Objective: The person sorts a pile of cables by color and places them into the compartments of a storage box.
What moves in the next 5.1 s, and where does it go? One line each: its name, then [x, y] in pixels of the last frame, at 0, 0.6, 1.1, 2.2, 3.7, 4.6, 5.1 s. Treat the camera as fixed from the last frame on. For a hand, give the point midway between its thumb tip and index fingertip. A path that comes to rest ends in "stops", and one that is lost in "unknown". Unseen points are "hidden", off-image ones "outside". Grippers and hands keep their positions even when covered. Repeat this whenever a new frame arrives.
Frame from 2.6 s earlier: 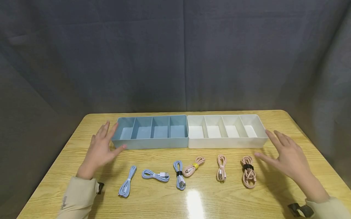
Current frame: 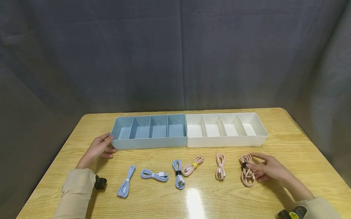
pink cable with black strap: [247, 170] [247, 170] [248, 169] [251, 161] [248, 147] [241, 141] [240, 135]
right hand: [245, 156] [245, 157] [246, 156] [249, 150] [247, 136] [241, 131] [239, 126]

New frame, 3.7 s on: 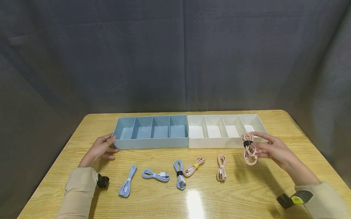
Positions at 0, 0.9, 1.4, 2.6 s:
pink cable with black strap: [249, 148] [243, 142] [241, 136] [234, 123]
right hand: [248, 138] [243, 132] [240, 127] [234, 114]

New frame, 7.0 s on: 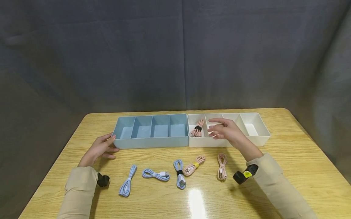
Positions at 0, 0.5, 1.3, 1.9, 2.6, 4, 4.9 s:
right hand: [209, 123] [210, 125] [215, 131] [219, 137] [224, 145] [224, 153] [219, 156]

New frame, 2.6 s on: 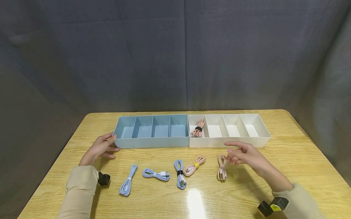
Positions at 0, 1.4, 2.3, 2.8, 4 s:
pink cable with white tie: [222, 167] [222, 167] [219, 168] [220, 168] [225, 160]
right hand: [224, 145] [224, 153] [219, 156] [219, 156] [225, 149]

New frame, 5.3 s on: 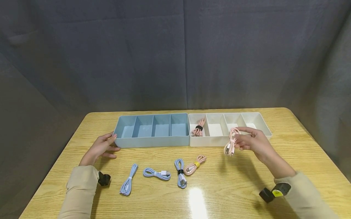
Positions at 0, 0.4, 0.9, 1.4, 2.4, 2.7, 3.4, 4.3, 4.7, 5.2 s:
pink cable with white tie: [232, 141] [231, 136] [231, 130] [231, 125] [225, 121] [221, 123] [214, 128] stops
right hand: [231, 131] [230, 127] [231, 122] [232, 117] [226, 114] [224, 116] [223, 117] [225, 118] [225, 119] [225, 122]

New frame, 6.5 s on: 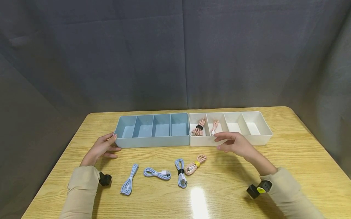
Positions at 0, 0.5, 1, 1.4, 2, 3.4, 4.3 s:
pink cable with yellow strap: [196, 164] [196, 164] [196, 164] [196, 164] [196, 164] [198, 166] [205, 160]
right hand: [214, 140] [211, 143] [209, 146] [207, 149] [205, 152] [204, 160] [207, 150]

